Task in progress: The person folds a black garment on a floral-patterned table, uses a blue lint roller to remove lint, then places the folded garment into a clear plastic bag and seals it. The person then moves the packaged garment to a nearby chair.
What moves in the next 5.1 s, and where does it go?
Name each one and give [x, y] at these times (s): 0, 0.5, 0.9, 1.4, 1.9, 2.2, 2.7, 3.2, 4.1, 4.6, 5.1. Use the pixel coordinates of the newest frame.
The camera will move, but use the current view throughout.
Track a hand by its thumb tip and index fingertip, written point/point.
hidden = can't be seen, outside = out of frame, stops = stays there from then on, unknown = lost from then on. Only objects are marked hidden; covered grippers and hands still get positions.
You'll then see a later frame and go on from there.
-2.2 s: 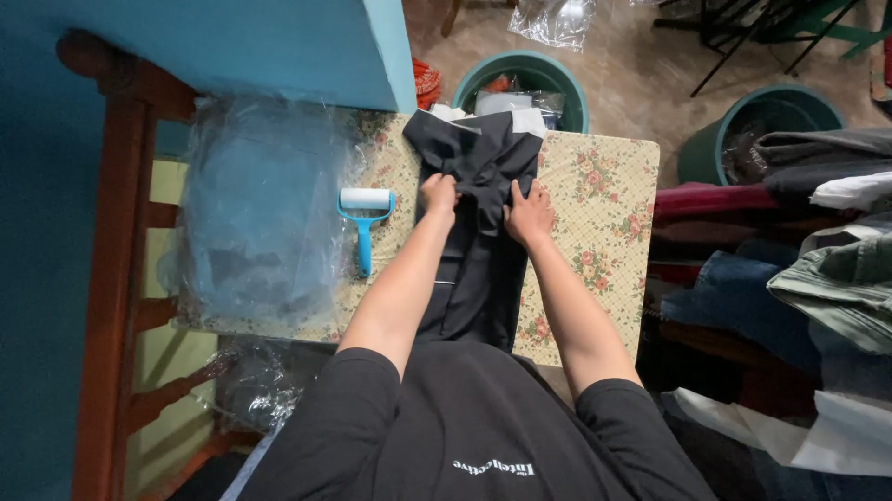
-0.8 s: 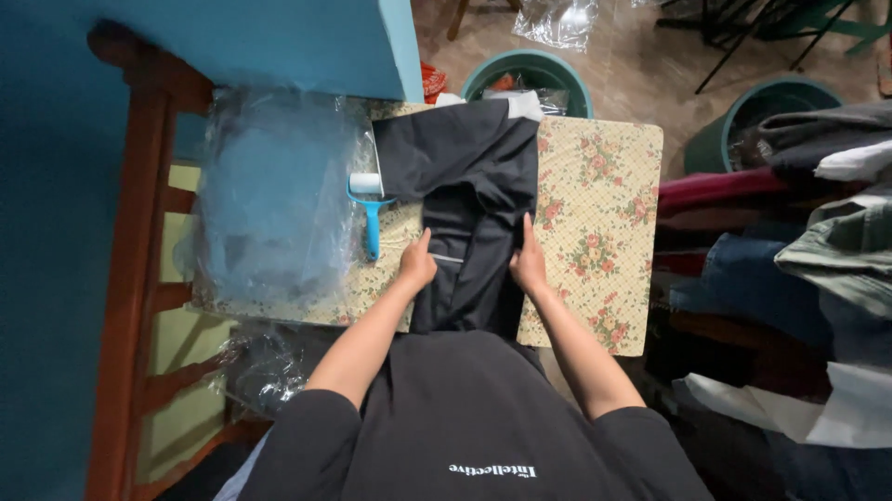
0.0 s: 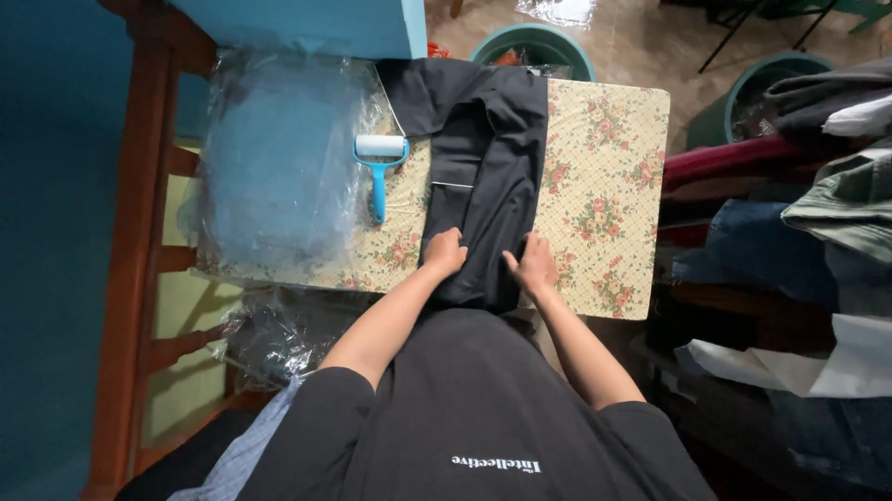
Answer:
left hand: [466, 248]/[459, 238] [474, 284]/[469, 276] [468, 280]/[478, 281] [469, 301]/[458, 294] [462, 295]/[465, 291] [461, 311]/[454, 308] [444, 264]/[429, 254] [429, 283]/[419, 273] [446, 218]/[437, 207] [440, 126]/[417, 130] [495, 180]/[493, 172]
right hand: [503, 255]/[526, 237] [505, 270]/[530, 247] [487, 314]/[499, 275] [509, 284]/[531, 278] [520, 278]/[525, 272] [532, 287]/[538, 285] [525, 270]/[536, 269] [536, 285]/[538, 280] [467, 238]/[473, 229] [474, 217]/[479, 195] [544, 140]/[539, 143]

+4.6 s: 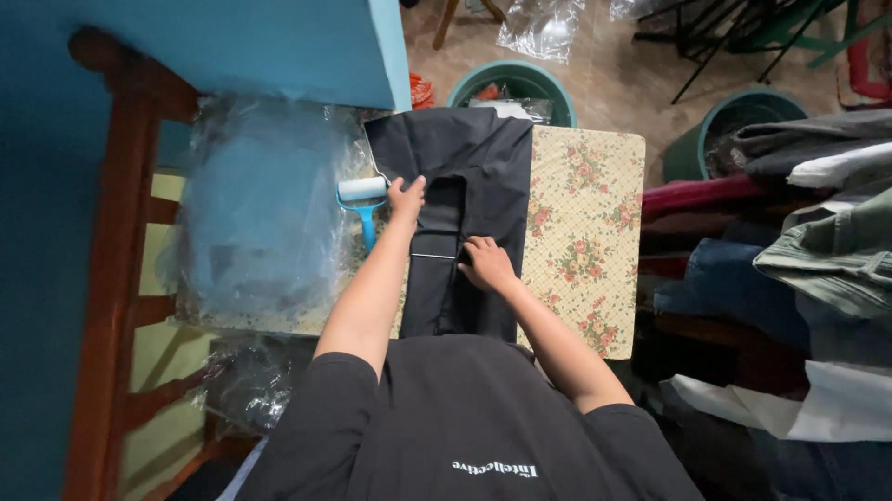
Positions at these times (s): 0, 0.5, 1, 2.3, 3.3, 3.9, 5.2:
left hand: [425, 176]/[402, 177] [480, 232]/[478, 224] [465, 235]/[463, 236] [449, 229]/[446, 230] [420, 240]/[412, 220] [411, 268]/[409, 251] [437, 208]/[442, 197]
right hand: [461, 268]/[465, 245] [527, 194]/[523, 194] [514, 179]/[518, 174] [506, 220]/[512, 230] [512, 254]/[534, 233] [505, 281]/[516, 272] [458, 196]/[460, 196]

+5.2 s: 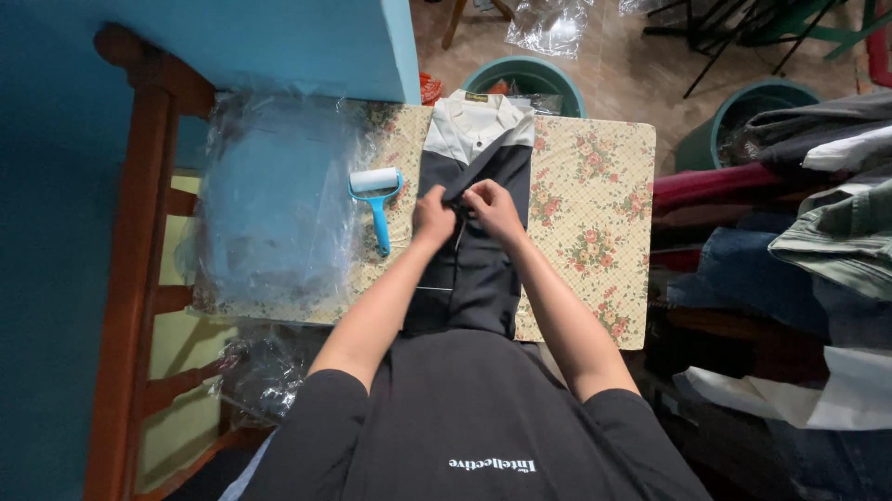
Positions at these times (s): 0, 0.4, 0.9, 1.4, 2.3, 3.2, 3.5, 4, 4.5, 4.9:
blue lint roller: [376, 203] [376, 203] [376, 203] [376, 203] [376, 203] [380, 206] [382, 204] [482, 207] [500, 210] [525, 144]
left hand: [445, 205]/[450, 194] [397, 157]/[396, 154] [413, 170]/[384, 164] [469, 264]/[464, 260] [454, 268]/[449, 265] [416, 214]/[404, 212] [393, 218]/[384, 215] [495, 234]/[478, 227] [449, 231]/[443, 204] [427, 210]/[425, 204]
right hand: [465, 192]/[467, 193] [485, 263]/[498, 251] [500, 283]/[514, 258] [501, 286]/[516, 256] [501, 281]/[509, 281] [511, 287]/[523, 281] [510, 284]/[522, 284] [472, 256]/[488, 226] [491, 233]/[499, 223] [507, 167]/[513, 165]

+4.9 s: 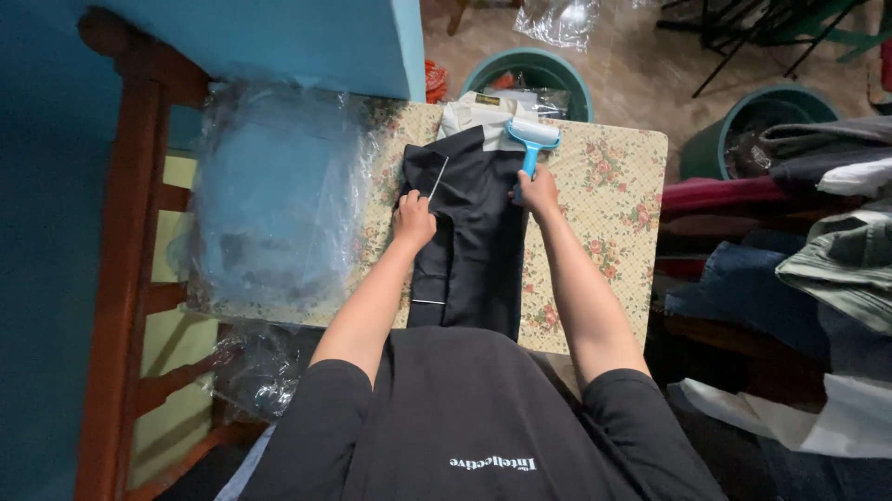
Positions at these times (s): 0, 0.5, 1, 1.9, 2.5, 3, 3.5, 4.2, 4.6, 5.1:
blue lint roller: [532, 150] [486, 203] [528, 165] [577, 222] [577, 222] [577, 222] [577, 222] [560, 211] [511, 221] [479, 238]
left hand: [428, 214]/[425, 207] [434, 222]/[422, 205] [416, 213]/[410, 210] [480, 239]/[487, 235] [474, 291]/[478, 285] [435, 264]/[421, 245] [440, 236]/[427, 224] [462, 272]/[469, 249] [480, 249]/[477, 250] [480, 268]/[474, 258]
right hand: [513, 173]/[518, 170] [478, 228]/[487, 218] [512, 191]/[528, 179] [540, 226]/[533, 227] [506, 280]/[514, 267] [506, 281]/[517, 272] [540, 241]/[549, 232] [540, 239]/[551, 237] [500, 252]/[511, 243] [472, 265]/[481, 254]

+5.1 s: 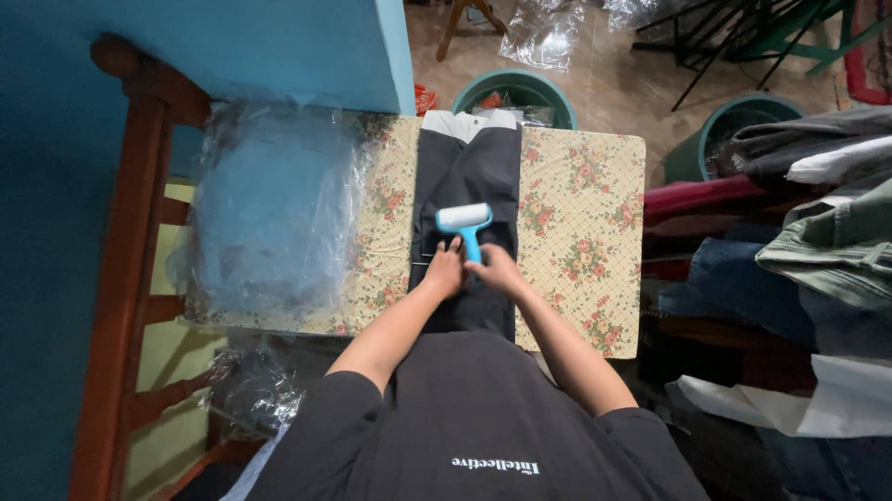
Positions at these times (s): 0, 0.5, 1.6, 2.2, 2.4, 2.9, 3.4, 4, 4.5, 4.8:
black garment with white collar: [466, 223] [466, 223] [466, 223] [468, 234] [467, 233] [468, 238] [466, 243] [466, 239] [468, 185] [469, 180]
blue lint roller: [468, 235] [494, 171] [548, 179] [579, 208] stops
left hand: [472, 266]/[466, 257] [460, 282]/[467, 253] [452, 290]/[452, 268] [427, 309]/[409, 286] [429, 318]/[415, 307] [427, 335]/[415, 330] [416, 308]/[422, 301] [427, 308]/[431, 305] [420, 205]/[421, 212] [432, 236]/[421, 222]
right hand: [463, 262]/[472, 252] [483, 193]/[489, 192] [537, 205]/[547, 199] [525, 283]/[540, 283] [492, 316]/[507, 312] [497, 339]/[497, 338] [512, 306]/[516, 285] [513, 302]/[499, 291] [515, 205]/[538, 195] [512, 240]/[516, 227]

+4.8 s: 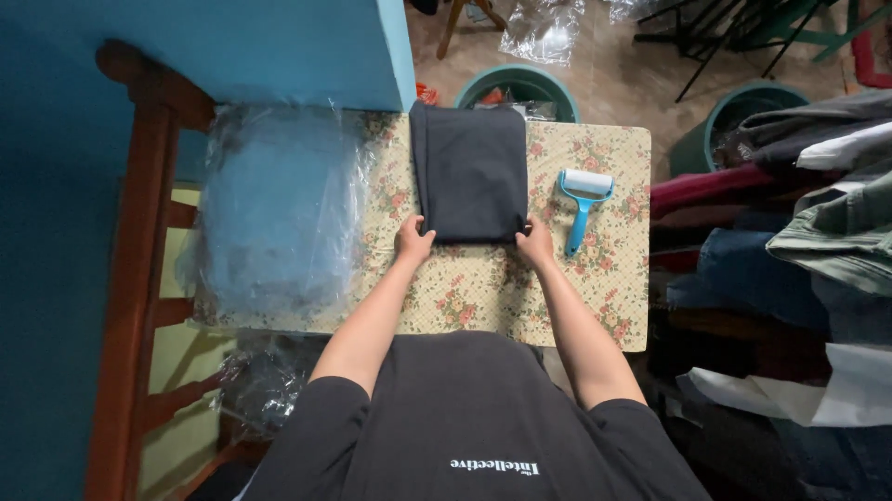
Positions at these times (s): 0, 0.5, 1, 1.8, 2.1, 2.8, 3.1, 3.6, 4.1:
black garment with white collar: [471, 174] [473, 226] [471, 228] [475, 220] [475, 224] [476, 221] [478, 216] [475, 191] [473, 191]
left hand: [435, 231]/[423, 218] [432, 285]/[421, 284] [429, 210]/[415, 197] [443, 161]/[443, 159] [431, 182]/[423, 179] [427, 217]/[413, 201] [432, 272]/[433, 241] [424, 264]/[425, 241] [468, 318]/[476, 276]
right hand: [515, 233]/[519, 220] [519, 314]/[525, 308] [506, 203]/[515, 178] [518, 173]/[524, 161] [521, 181]/[528, 167] [520, 182]/[538, 158] [485, 295]/[498, 245] [508, 272]/[505, 252] [558, 237]/[561, 217]

